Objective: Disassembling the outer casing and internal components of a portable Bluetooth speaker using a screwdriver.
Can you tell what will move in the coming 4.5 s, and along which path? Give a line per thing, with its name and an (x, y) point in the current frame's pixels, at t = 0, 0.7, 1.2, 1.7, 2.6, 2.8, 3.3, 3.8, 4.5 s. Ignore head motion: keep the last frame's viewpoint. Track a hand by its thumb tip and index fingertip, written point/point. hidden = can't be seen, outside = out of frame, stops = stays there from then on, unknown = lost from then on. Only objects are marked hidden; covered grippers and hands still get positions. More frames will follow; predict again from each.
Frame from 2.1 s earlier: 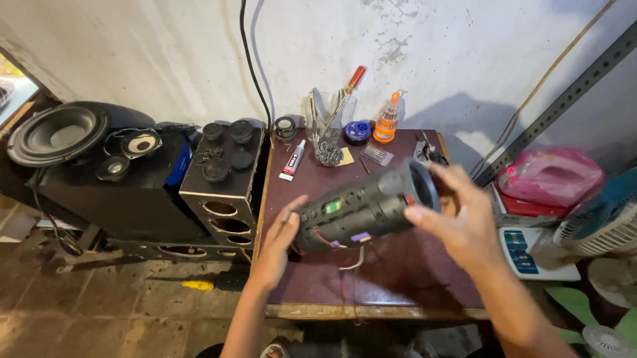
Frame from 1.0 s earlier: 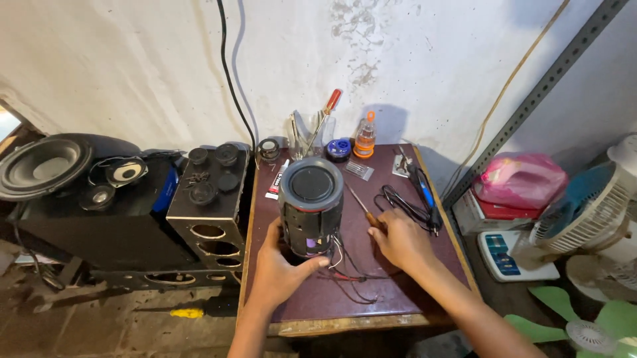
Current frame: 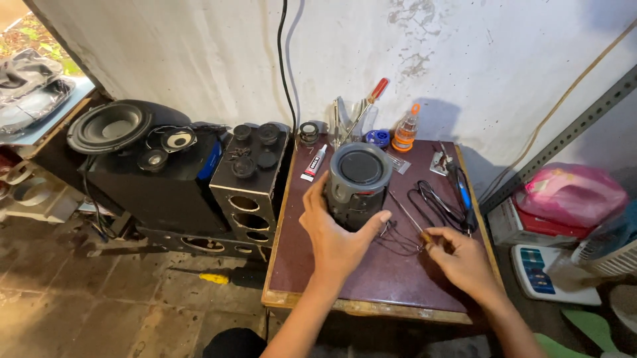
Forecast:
black cylindrical Bluetooth speaker with red rims: (356, 186) (374, 188) (366, 225) (360, 231) (362, 228) (361, 226) (360, 222) (364, 224) (357, 219)
blue and black corded soldering iron: (459, 182) (459, 182) (459, 182) (459, 182) (459, 182) (459, 182) (459, 182) (463, 181) (442, 162)
small metal soldering iron stand: (440, 164) (440, 164) (440, 164) (440, 164) (440, 164) (440, 164) (440, 164) (440, 164) (430, 153)
left hand: (386, 215)/(324, 175) (404, 215)/(346, 159) (402, 251)/(405, 179) (385, 261)/(385, 207) (392, 256)/(386, 206) (394, 253)/(388, 205) (391, 250)/(384, 206) (392, 255)/(386, 208) (387, 250)/(380, 203)
right hand: (428, 246)/(423, 234) (427, 198)/(433, 163) (412, 209)/(422, 177) (406, 225)/(414, 204) (411, 233)/(407, 214) (411, 231)/(407, 212) (412, 230)/(407, 214) (452, 189)/(471, 174) (429, 160)/(441, 155)

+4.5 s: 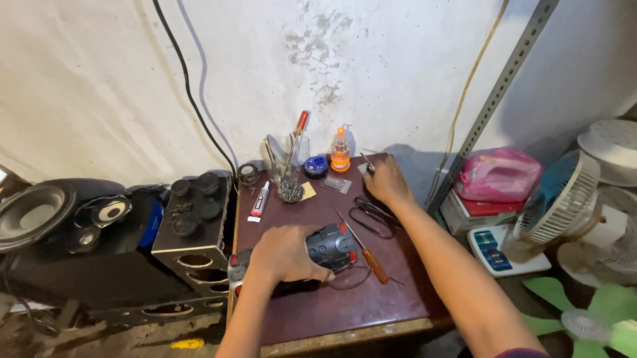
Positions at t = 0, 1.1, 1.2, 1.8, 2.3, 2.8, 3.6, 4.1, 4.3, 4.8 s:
blue and black corded soldering iron: (378, 175) (397, 185) (397, 185) (389, 177) (395, 178) (396, 189) (336, 190) (271, 175) (218, 172) (141, 175)
left hand: (330, 281)/(320, 233) (337, 276)/(320, 221) (337, 272)/(323, 216) (341, 279)/(328, 223) (341, 283)/(316, 217) (345, 231)/(328, 198) (293, 186)/(299, 180) (220, 181)/(232, 173) (167, 190)/(173, 174) (82, 191)/(90, 179)
right hand: (365, 176)/(376, 169) (404, 216)/(398, 216) (397, 213)/(392, 211) (395, 201)/(394, 193) (402, 181)/(401, 181) (405, 198)/(401, 189) (452, 193)/(438, 188) (537, 171)/(522, 172) (579, 174)/(557, 187) (487, 227)/(488, 246)

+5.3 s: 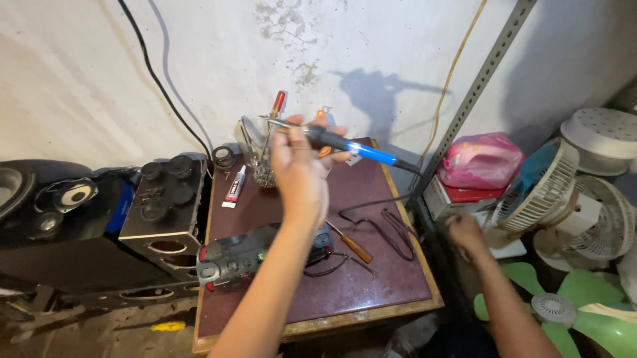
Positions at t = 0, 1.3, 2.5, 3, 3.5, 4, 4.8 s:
blue and black corded soldering iron: (343, 144) (377, 162) (368, 166) stops
left hand: (289, 131)/(299, 121) (267, 226)/(261, 204) (255, 235)/(249, 223) (256, 235)/(251, 223) (216, 250)/(196, 232) (230, 263)/(202, 230) (233, 263)/(207, 230)
right hand: (449, 222)/(446, 224) (383, 174)/(390, 172) (374, 179)/(379, 172) (375, 164)/(384, 172) (336, 252)/(333, 213) (346, 231)/(341, 213) (324, 243)/(319, 222)

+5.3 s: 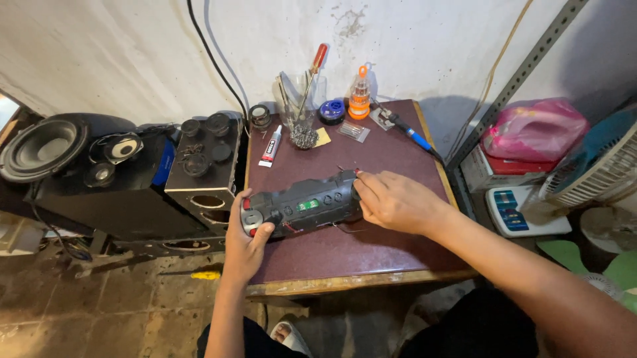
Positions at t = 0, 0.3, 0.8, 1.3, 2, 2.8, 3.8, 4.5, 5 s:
black cylindrical Bluetooth speaker with red rims: (304, 205) (303, 203) (303, 201) (303, 201) (301, 192) (313, 202) (341, 200) (337, 181) (330, 189)
left hand: (274, 222)/(249, 191) (274, 218)/(249, 192) (275, 214)/(250, 191) (271, 211)/(251, 190) (249, 185)/(249, 178) (270, 193)/(249, 173) (360, 187)/(313, 152) (303, 173)/(294, 149) (271, 166)/(271, 145)
right hand: (361, 202)/(356, 183) (358, 194)/(353, 176) (359, 185)/(352, 169) (352, 189)/(351, 170) (359, 206)/(347, 155) (369, 226)/(367, 167) (339, 229)/(338, 179) (341, 235)/(353, 185) (351, 228)/(347, 185)

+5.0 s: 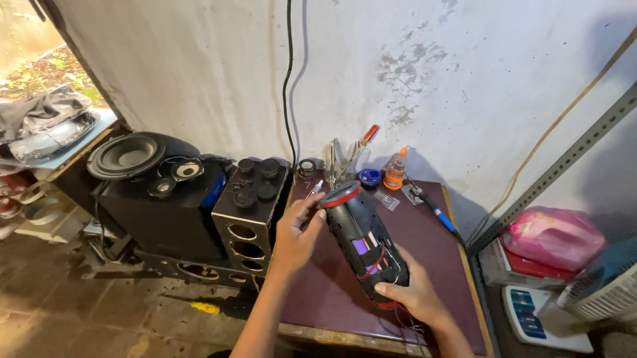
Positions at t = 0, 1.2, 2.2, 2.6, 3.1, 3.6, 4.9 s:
black cylindrical Bluetooth speaker with red rims: (365, 244) (373, 244) (366, 245) (358, 252) (352, 258) (363, 265) (388, 266)
left hand: (321, 212)/(325, 195) (330, 219)/(333, 187) (323, 228)/(326, 186) (300, 222)/(323, 214) (337, 234)/(319, 220) (326, 284)/(317, 239) (359, 271)/(340, 247)
right hand: (378, 284)/(378, 244) (381, 289)/(390, 243) (368, 294)/(395, 240) (366, 294)/(398, 249) (365, 288)/(392, 253) (414, 264)/(419, 233) (444, 247)/(440, 235)

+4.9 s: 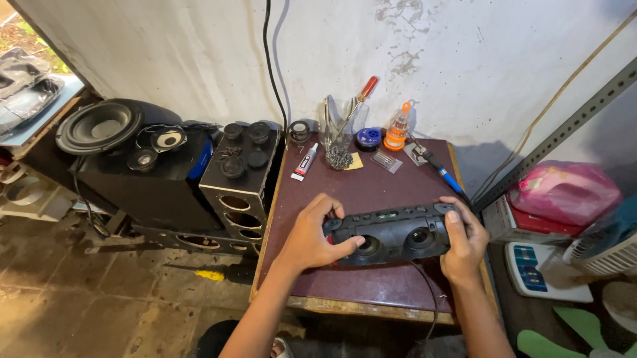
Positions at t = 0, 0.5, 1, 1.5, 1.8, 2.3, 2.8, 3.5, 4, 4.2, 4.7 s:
black cylindrical Bluetooth speaker with red rims: (390, 235) (390, 234) (388, 231) (389, 228) (390, 227) (389, 222) (322, 209) (316, 227) (333, 230) stops
long screwdriver with amber handle: (372, 201) (372, 201) (372, 201) (372, 201) (372, 201) (372, 201) (372, 201) (430, 231) (436, 245) (432, 245) (439, 246)
left hand: (359, 242)/(338, 217) (360, 243)/(340, 218) (359, 234)/(339, 208) (336, 244)/(334, 201) (333, 246)/(333, 202) (336, 229)/(313, 187) (305, 192)/(300, 174) (357, 207)/(333, 198) (378, 233)/(361, 205) (380, 239)/(356, 202) (381, 246)/(353, 202)
right hand: (452, 212)/(447, 199) (451, 211)/(444, 198) (448, 205)/(443, 197) (448, 205)/(444, 197) (448, 204)/(444, 195) (454, 210)/(448, 198) (430, 222)/(402, 209) (442, 235)/(436, 223) (450, 263)/(437, 244) (446, 265)/(433, 245) (455, 268)/(439, 246)

